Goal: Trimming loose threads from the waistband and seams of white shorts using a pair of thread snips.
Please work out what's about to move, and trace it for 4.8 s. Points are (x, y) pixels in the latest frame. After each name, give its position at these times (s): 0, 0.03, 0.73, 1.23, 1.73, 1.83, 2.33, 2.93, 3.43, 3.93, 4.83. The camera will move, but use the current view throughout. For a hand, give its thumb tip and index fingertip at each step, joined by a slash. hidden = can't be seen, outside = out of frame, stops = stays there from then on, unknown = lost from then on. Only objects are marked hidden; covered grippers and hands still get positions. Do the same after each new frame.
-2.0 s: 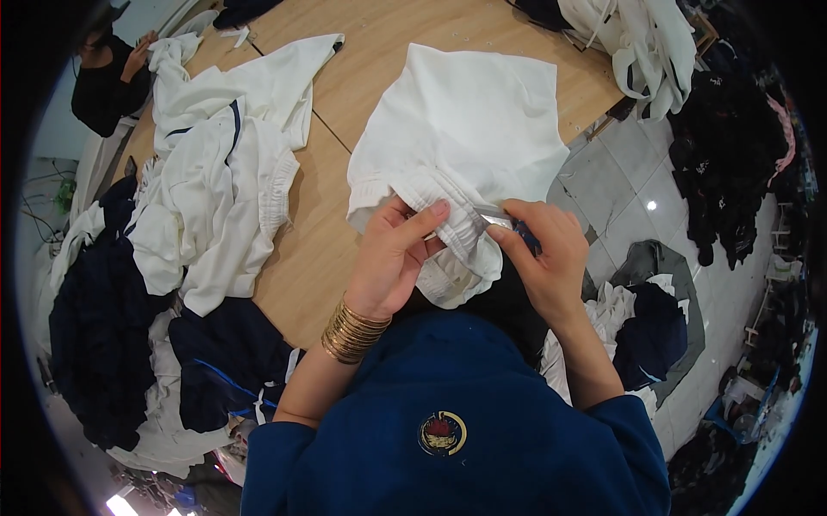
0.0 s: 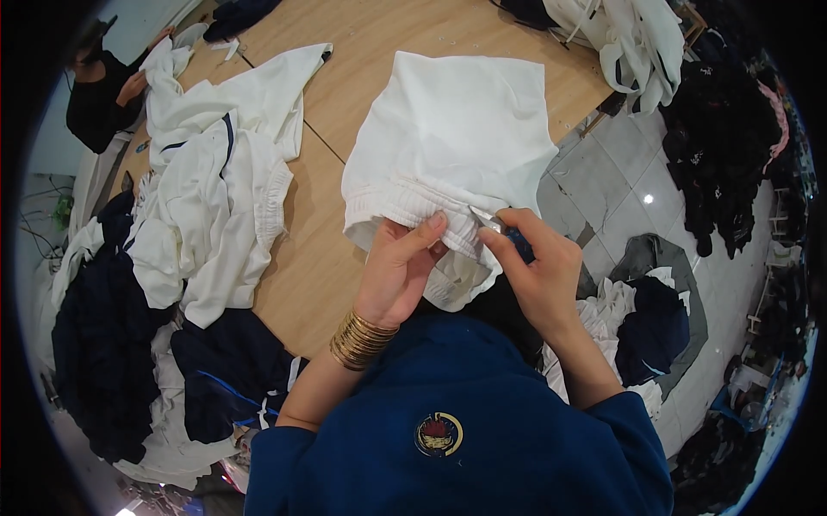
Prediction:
white drawstring shorts: (450, 161) (449, 161) (444, 163) (439, 164) (436, 165) (437, 165) (431, 173) (428, 173) (443, 174) (419, 174) (332, 195)
blue-handled thread snips: (504, 230) (506, 229) (547, 204) (550, 204) (530, 234) (517, 231) (553, 232) (451, 264) (515, 176) (618, 111) (508, 97)
left hand: (437, 215)/(436, 183) (436, 215)/(436, 183) (439, 225)/(436, 194) (439, 228)/(435, 194) (440, 231)/(438, 197) (443, 233)/(440, 198) (367, 200)/(377, 171) (339, 175)/(355, 160) (402, 181)/(399, 158) (292, 131)/(314, 136) (161, 162)/(184, 143)
right hand: (486, 234)/(504, 219) (486, 235)/(503, 220) (508, 197)/(512, 193) (512, 190)/(511, 193) (485, 226)/(495, 208) (477, 232)/(487, 217) (507, 240)/(516, 227) (436, 264)/(446, 222) (485, 189)/(487, 186) (571, 123)/(578, 121) (486, 112)/(497, 93)

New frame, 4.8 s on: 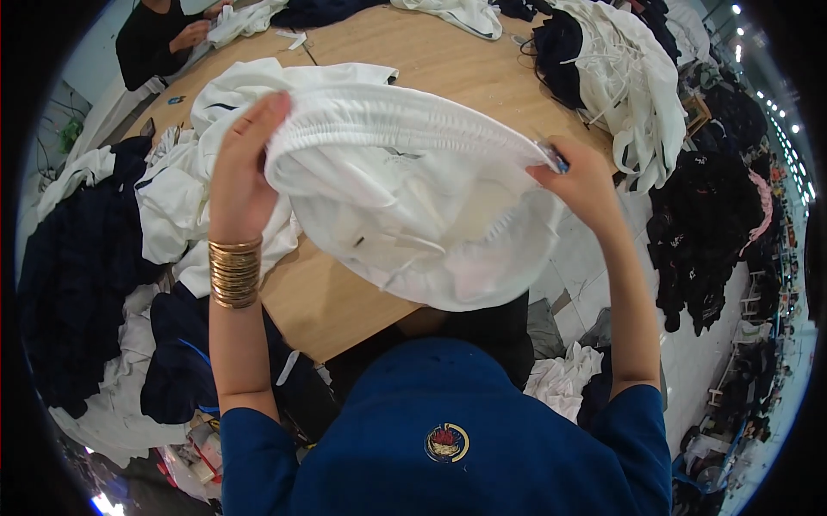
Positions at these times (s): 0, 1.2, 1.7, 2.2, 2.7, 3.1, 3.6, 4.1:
white drawstring shorts: (413, 193) (423, 208) (417, 211) (420, 212) stops
blue-handled thread snips: (554, 159) (504, 224) (502, 231) (446, 280) (459, 271) (455, 257) stops
left hand: (276, 95)/(299, 93) (342, 190)/(337, 170) (399, 264)/(399, 251) (405, 259)/(399, 258) (405, 267)/(402, 264) (411, 250)/(414, 253) stops
right hand: (536, 166)/(545, 154) (486, 226)/(499, 215) (481, 236)/(488, 212) (444, 284)/(444, 268) (440, 274)/(451, 252) stops

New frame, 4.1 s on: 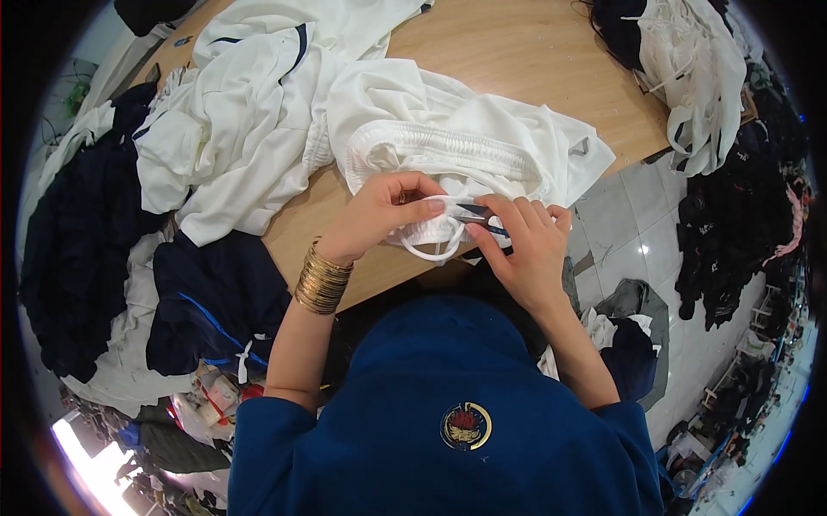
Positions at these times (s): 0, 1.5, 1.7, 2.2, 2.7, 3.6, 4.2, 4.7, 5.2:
blue-handled thread snips: (483, 218) (494, 219) (496, 218) (501, 224) (499, 225) (492, 234) (470, 277) (487, 233) (491, 234)
left hand: (441, 205)/(443, 206) (435, 216)/(443, 207) (441, 212)/(441, 206) (458, 220)/(450, 206) (450, 224)/(453, 213) (432, 248)/(428, 232) (443, 219)/(440, 221) unknown
right hand: (474, 227)/(488, 204) (474, 228)/(484, 220) (477, 224)/(484, 221) (475, 229)/(493, 216) (477, 229)/(495, 216) (468, 238)/(490, 221) (448, 280)/(450, 261) (474, 240)/(492, 222) (467, 238)/(482, 230)

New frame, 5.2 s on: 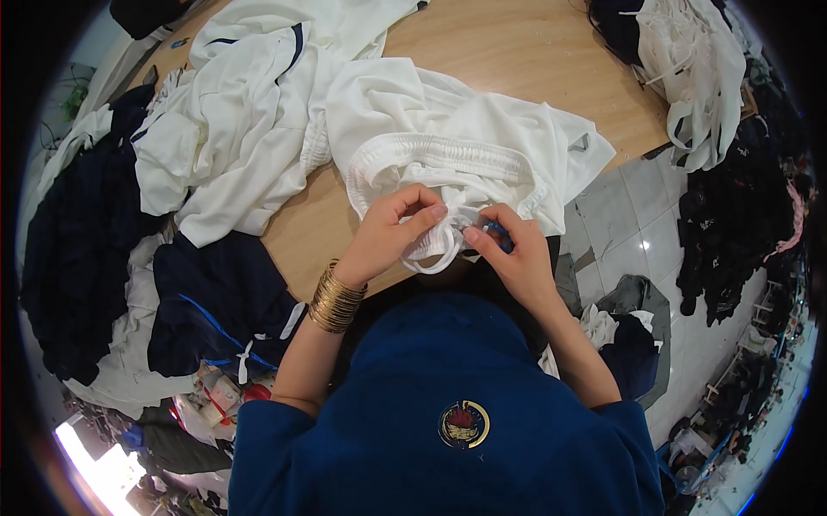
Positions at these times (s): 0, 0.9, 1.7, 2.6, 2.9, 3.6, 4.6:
white drawstring shorts: (456, 160) (434, 161) (450, 157) (439, 176) (432, 173) stops
blue-handled thread snips: (490, 231) (467, 246) (499, 212) (441, 265) (441, 277) (437, 263) (440, 260)
left hand: (441, 211)/(440, 216) (419, 257)/(421, 233) (448, 231)/(446, 223) (393, 256)/(398, 245) (380, 252)/(388, 246) (379, 248)/(383, 238) (391, 247)/(388, 242)
right hand: (466, 235)/(481, 227) (452, 251)/(454, 233) (474, 217)/(482, 216) (436, 264)/(432, 250) (439, 274)/(431, 260) (419, 271)/(432, 249) (424, 266)/(435, 247)

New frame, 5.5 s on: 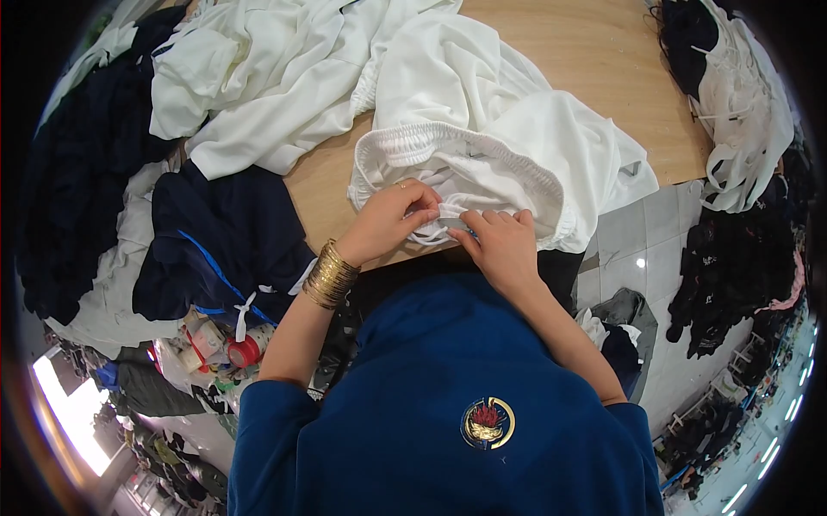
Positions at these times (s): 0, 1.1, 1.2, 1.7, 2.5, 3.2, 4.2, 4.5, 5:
white drawstring shorts: (483, 144) (530, 133) (537, 134) (573, 148) (566, 177) (544, 175) (555, 173) stops
blue-handled thread snips: (470, 228) (691, 185) (695, 189) (719, 215) (720, 237) (638, 223) (615, 257) stops
left hand: (433, 214)/(430, 209) (392, 77)/(408, 81) (395, 74)/(411, 79) (423, 54)/(434, 64) (510, 131)/(509, 100) (568, 233)/(566, 223) (576, 228)/(555, 224) stops
right hand: (453, 233)/(470, 224) (676, 175)/(672, 178) (680, 176)/(676, 179) (706, 194)/(701, 193) (696, 222)/(688, 217) (623, 210)/(626, 204) (600, 262)/(623, 239) (599, 263)/(622, 239) (594, 261)/(617, 238)

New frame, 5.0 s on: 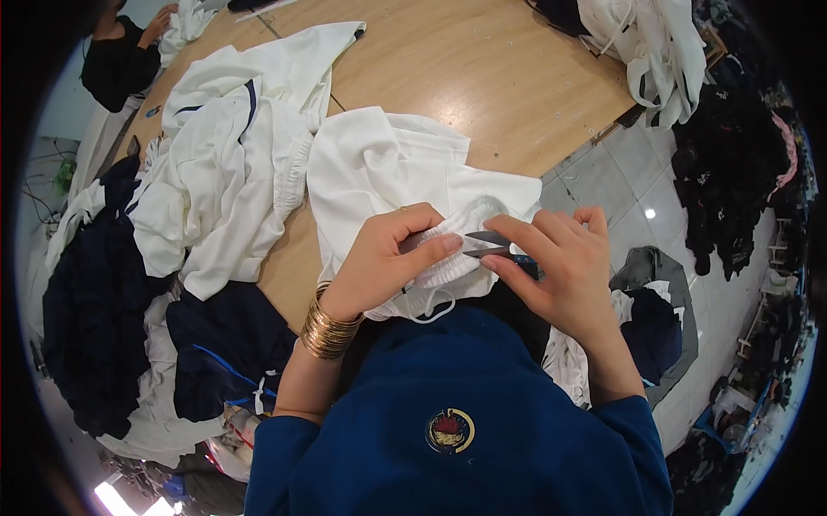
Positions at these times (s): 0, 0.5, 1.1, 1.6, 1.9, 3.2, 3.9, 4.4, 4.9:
right hand: (490, 262)/(501, 230) (478, 266)/(486, 232) (487, 267)/(508, 240) (487, 275)/(514, 250) (485, 272)/(509, 253) stops

